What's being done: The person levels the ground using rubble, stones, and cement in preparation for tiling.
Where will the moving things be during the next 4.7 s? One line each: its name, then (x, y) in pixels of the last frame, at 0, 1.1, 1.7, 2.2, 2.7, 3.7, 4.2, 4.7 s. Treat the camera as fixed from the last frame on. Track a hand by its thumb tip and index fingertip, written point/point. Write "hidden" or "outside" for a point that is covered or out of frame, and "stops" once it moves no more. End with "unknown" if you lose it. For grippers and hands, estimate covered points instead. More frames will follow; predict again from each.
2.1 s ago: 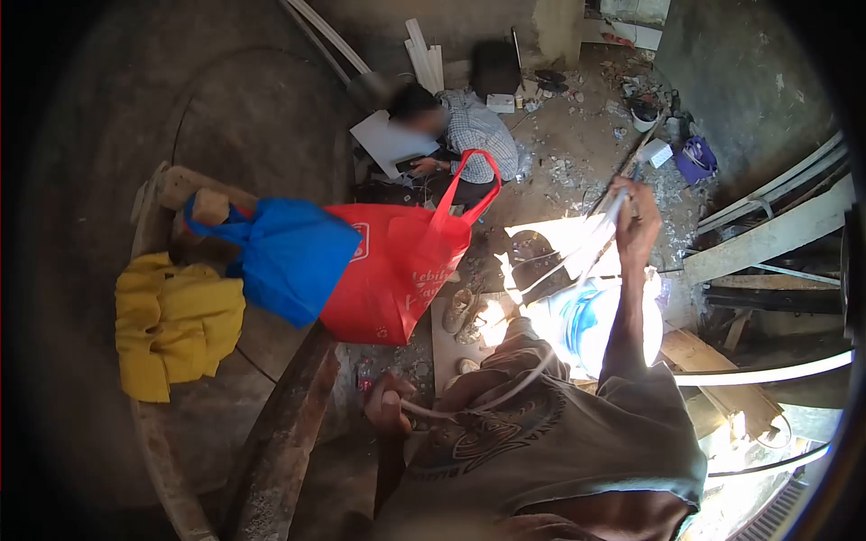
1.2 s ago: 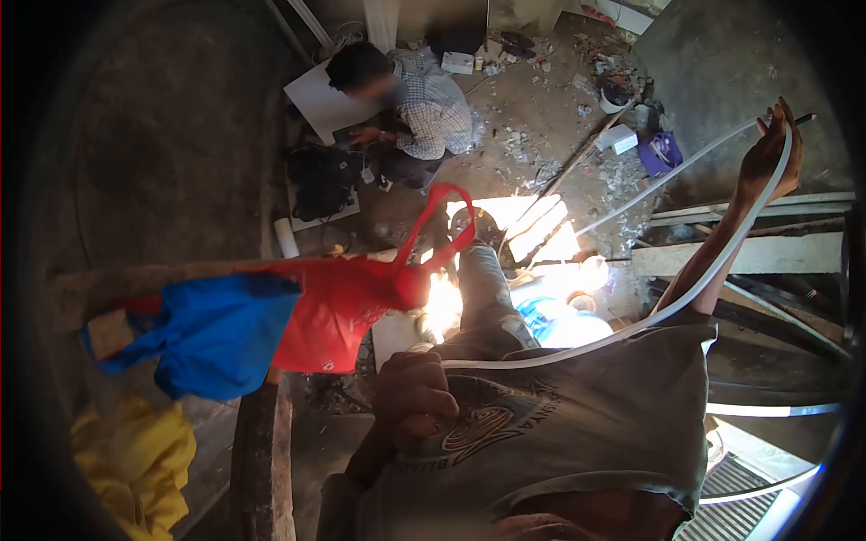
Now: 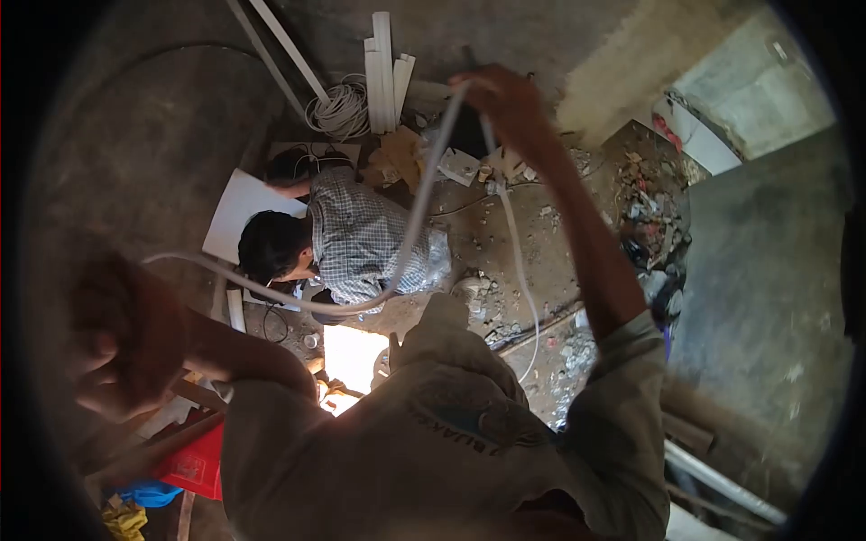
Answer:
clear plastic water-level hose: (399, 277) (382, 52) (343, 24) (240, 36) (232, 14) hidden hidden (260, 84)
dark blue marking pencil: (470, 58) hidden outside outside outside hidden hidden (272, 89)
left hand: (91, 377)/(112, 347) outside outside (175, 3)/(183, 2) outside unknown
right hand: (469, 92)/(461, 81) (556, 90)/(555, 89) (482, 1)/outside outside outside unknown

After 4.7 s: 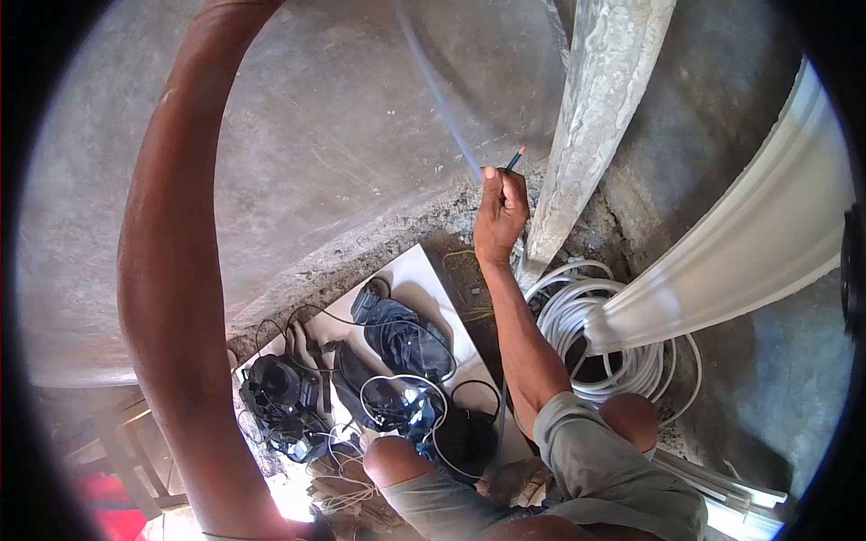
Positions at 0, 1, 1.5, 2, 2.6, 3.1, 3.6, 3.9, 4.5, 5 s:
clear plastic water-level hose: (463, 146) (510, 122) (499, 42) (494, 21) (493, 14) (501, 17) (502, 16) (503, 16) (503, 11) (497, 3)
dark blue marking pencil: (514, 160) (539, 153) (549, 66) (551, 57) (552, 55) (549, 52) (550, 53) (550, 54) (552, 48) (523, 48)
right hand: (487, 175)/(486, 172) (500, 161)/(516, 145) (495, 74)/(507, 55) (505, 62)/(509, 53) (502, 60)/(510, 56) (500, 57)/(512, 58) (503, 57)/(510, 57) (505, 57)/(510, 58) (509, 61)/(527, 42) (564, 61)/(528, 48)

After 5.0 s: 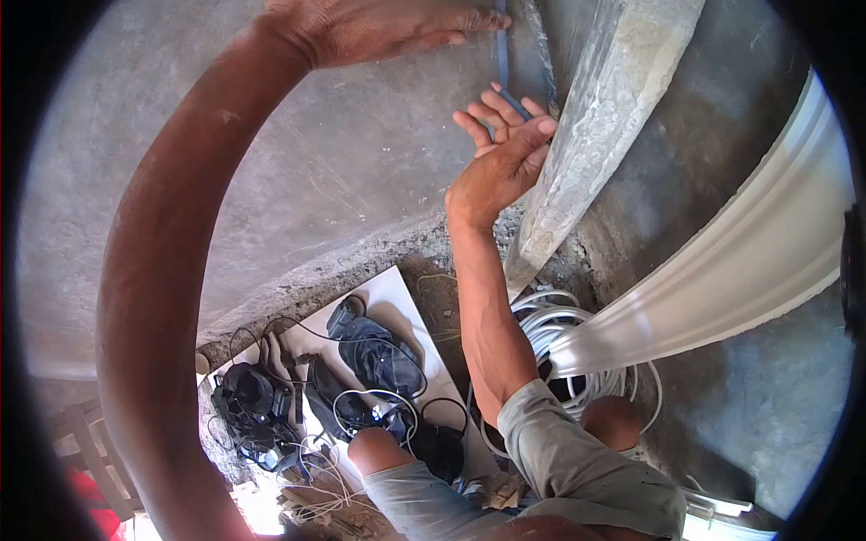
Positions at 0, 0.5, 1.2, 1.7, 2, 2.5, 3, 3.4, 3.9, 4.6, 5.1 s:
clear plastic water-level hose: (502, 65) (501, 57) (499, 53) (498, 53) (498, 53) (496, 51) (497, 48) (499, 49) (505, 44) stops
left hand: (472, 31)/(508, 12) (473, 35)/(512, 15) (474, 38)/(503, 5) (475, 31)/outside (474, 33)/(510, 6) (470, 34)/(509, 14) (469, 29)/(499, 4) (471, 31)/(510, 9) (472, 34)/outside (470, 30)/outside (471, 27)/outside
right hand: (554, 126)/(521, 104) (506, 89)/(515, 86) (502, 84)/(514, 83) (502, 82)/(513, 83) (501, 84)/(512, 83) (498, 80)/(509, 80) (496, 80)/(507, 78) (493, 81)/(500, 79) (504, 77)/(514, 76) (506, 79)/(516, 76) (489, 72)/(501, 69)

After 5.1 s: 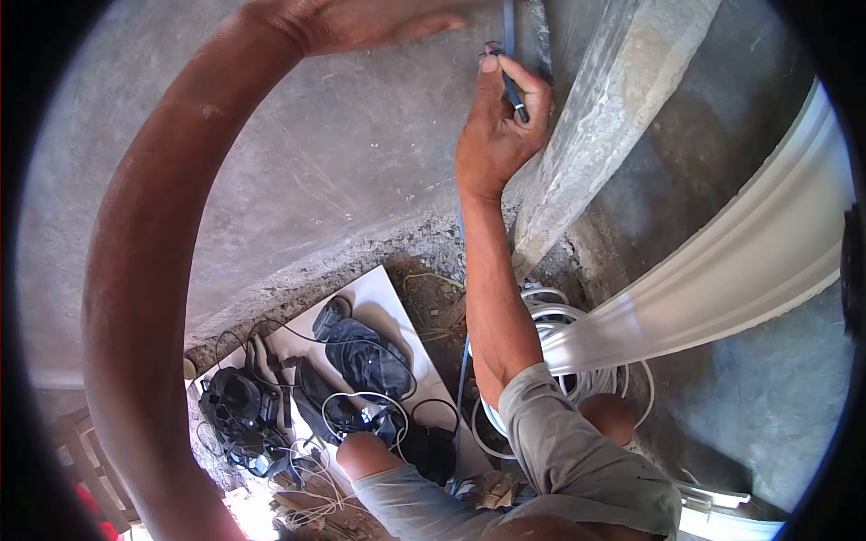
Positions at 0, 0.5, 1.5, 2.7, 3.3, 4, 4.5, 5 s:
clear plastic water-level hose: (509, 37) (511, 45) (412, 74) (150, 520) hidden hidden hidden hidden
dark blue marking pencil: (511, 92) (525, 106) (452, 126) hidden hidden hidden hidden hidden
left hand: (472, 18)/outside (473, 23)/outside outside unknown
right hand: (488, 66)/(500, 63) (503, 79)/(514, 76) (418, 144)/(434, 134) (267, 468)/(266, 441) unknown

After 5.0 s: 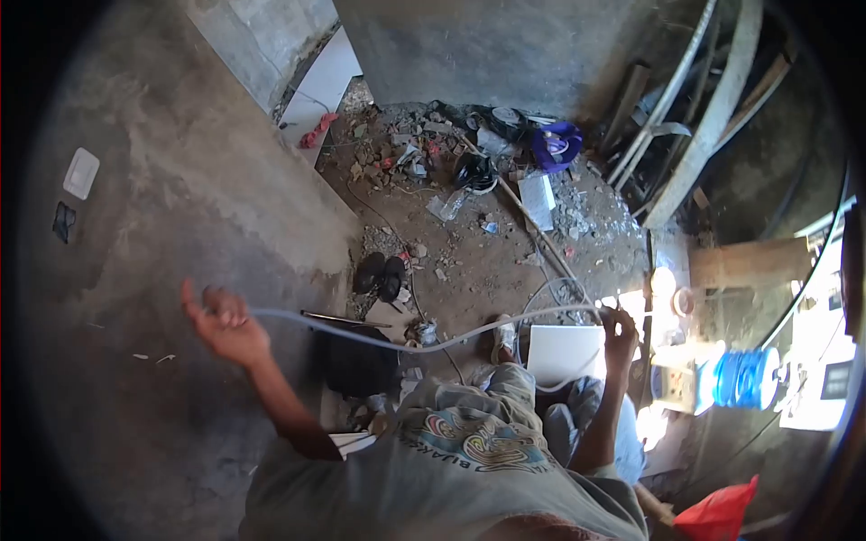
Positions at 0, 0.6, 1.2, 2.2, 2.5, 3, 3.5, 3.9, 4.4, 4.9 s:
clear plastic water-level hose: (426, 349) (354, 124) (352, 51) (256, 63) (244, 60) (239, 66) (231, 75) (228, 79) (228, 73) (229, 94)
dark blue marking pencil: hidden hidden hidden hidden hidden (283, 42) (268, 67) (264, 73) (259, 81) (254, 88)
left hand: (193, 309)/(190, 278) (237, 168)/(235, 160) (298, 6)/(301, 1) (193, 54)/(193, 54) (184, 61)/(183, 60) (186, 85)/(187, 84) (187, 85)/(188, 84) (180, 96)/(182, 95) (241, 89)/(249, 87) (204, 99)/(205, 97)
right hand: (607, 317)/(611, 311) (426, 110)/(427, 105) (430, 106)/(432, 106) (364, 82)/(372, 83) (336, 46)/(342, 48) (277, 44)/(282, 45) (263, 68)/(267, 70) (252, 77)/(255, 79) (226, 77)/(230, 80) (246, 93)/(252, 97)

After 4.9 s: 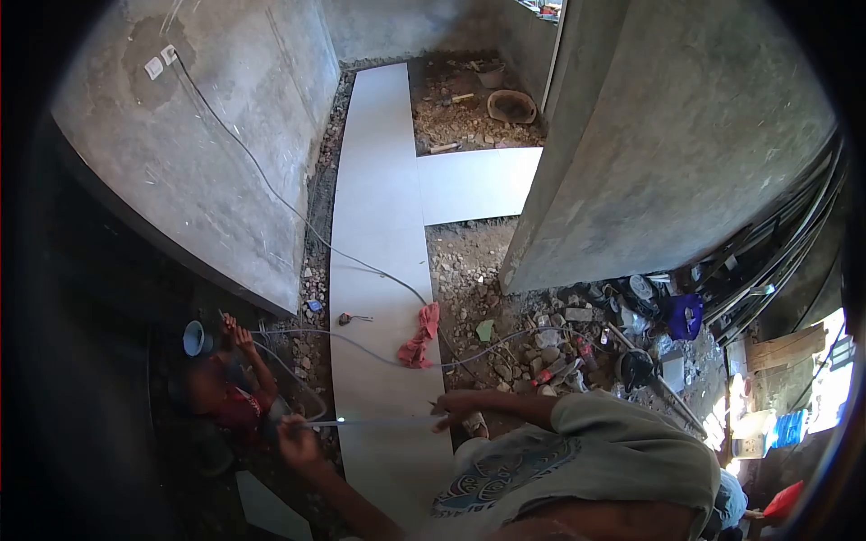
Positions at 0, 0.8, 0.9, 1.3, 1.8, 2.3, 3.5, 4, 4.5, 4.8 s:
clear plastic water-level hose: (365, 421) (520, 401) (378, 362) (421, 417) (452, 419) (475, 390) (402, 388) (531, 350) (516, 351) (518, 351)
dark blue marking pencil: (434, 404) hidden hidden hidden hidden hidden hidden hidden (816, 317) hidden
left hand: (279, 423)/(281, 419) (423, 419)/(431, 412) (430, 421)/(439, 415) (329, 394)/(335, 388) (310, 382)/(322, 382) (382, 343)/(388, 345) (336, 351)/(328, 339) (499, 361)/(493, 354) (502, 396)/(495, 391) (512, 395)/(503, 391)
right hand: (438, 433)/(436, 421) (379, 422)/(376, 419) (348, 428)/(345, 425) (467, 419)/(468, 410) (556, 426)/(559, 423) (530, 411)/(533, 407) (553, 429)/(562, 429) (625, 439)/(625, 439) (805, 316)/(815, 311) (819, 309)/(824, 304)

